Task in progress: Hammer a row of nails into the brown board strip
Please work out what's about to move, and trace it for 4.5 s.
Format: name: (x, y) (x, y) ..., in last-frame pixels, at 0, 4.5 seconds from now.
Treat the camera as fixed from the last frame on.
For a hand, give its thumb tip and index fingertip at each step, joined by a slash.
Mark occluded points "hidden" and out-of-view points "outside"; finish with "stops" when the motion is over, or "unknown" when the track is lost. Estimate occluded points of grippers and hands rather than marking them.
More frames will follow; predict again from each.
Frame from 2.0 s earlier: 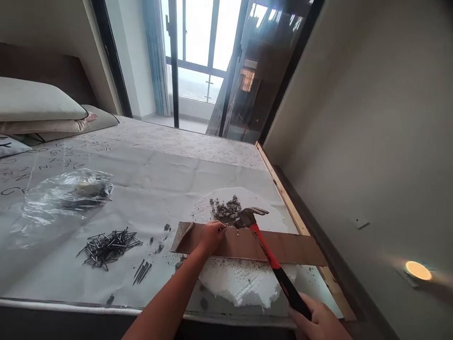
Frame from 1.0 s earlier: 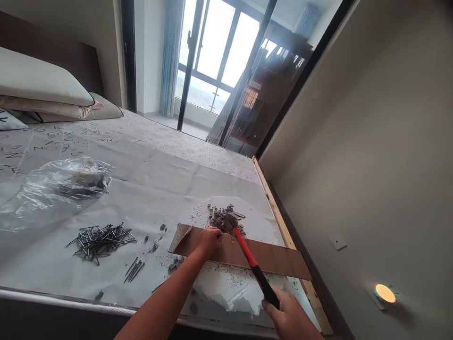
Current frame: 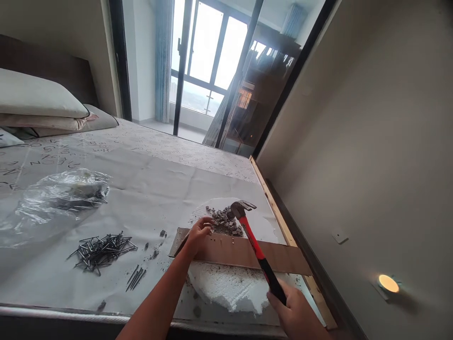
red and black claw hammer: (257, 249) (251, 259)
left hand: (211, 228)/(214, 221) (224, 238)/(227, 241)

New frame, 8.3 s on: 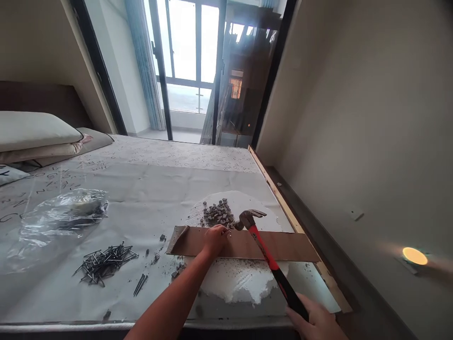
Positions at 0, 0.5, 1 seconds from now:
red and black claw hammer: (269, 257) (254, 246) (243, 254)
right hand: (281, 301)/(276, 304) (264, 287)/(267, 295) (257, 290)/(265, 300)

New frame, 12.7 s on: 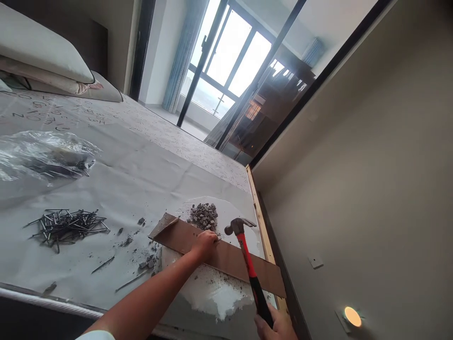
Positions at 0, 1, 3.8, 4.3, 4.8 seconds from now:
red and black claw hammer: hidden (240, 270) hidden hidden (267, 276)
dark metal nail: (103, 264) (103, 264) (225, 233) (225, 237) (223, 239)
left hand: (217, 241)/(217, 244) (216, 240)/(216, 246) (223, 235)/(221, 236) (225, 238)/(226, 239) (225, 239)/(225, 243)

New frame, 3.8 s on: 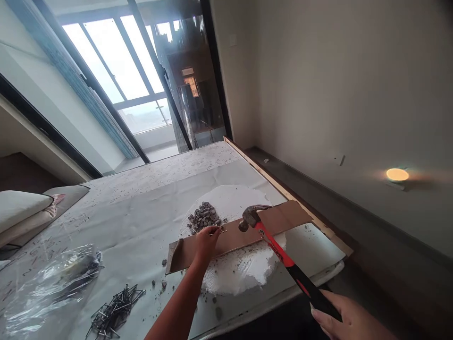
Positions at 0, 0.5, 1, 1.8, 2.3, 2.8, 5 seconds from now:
red and black claw hammer: hidden hidden (256, 241) (246, 237) (246, 244) (243, 251) (181, 326)
dark metal nail: (219, 228) (227, 228) (225, 230) (226, 233) (225, 234) (209, 231) hidden
left hand: (220, 230)/(221, 231) (228, 228)/(231, 227) (229, 229)/(232, 231) (228, 233)/(232, 235) (227, 234)/(231, 236) (210, 235)/(212, 228) (208, 304)/(215, 298)

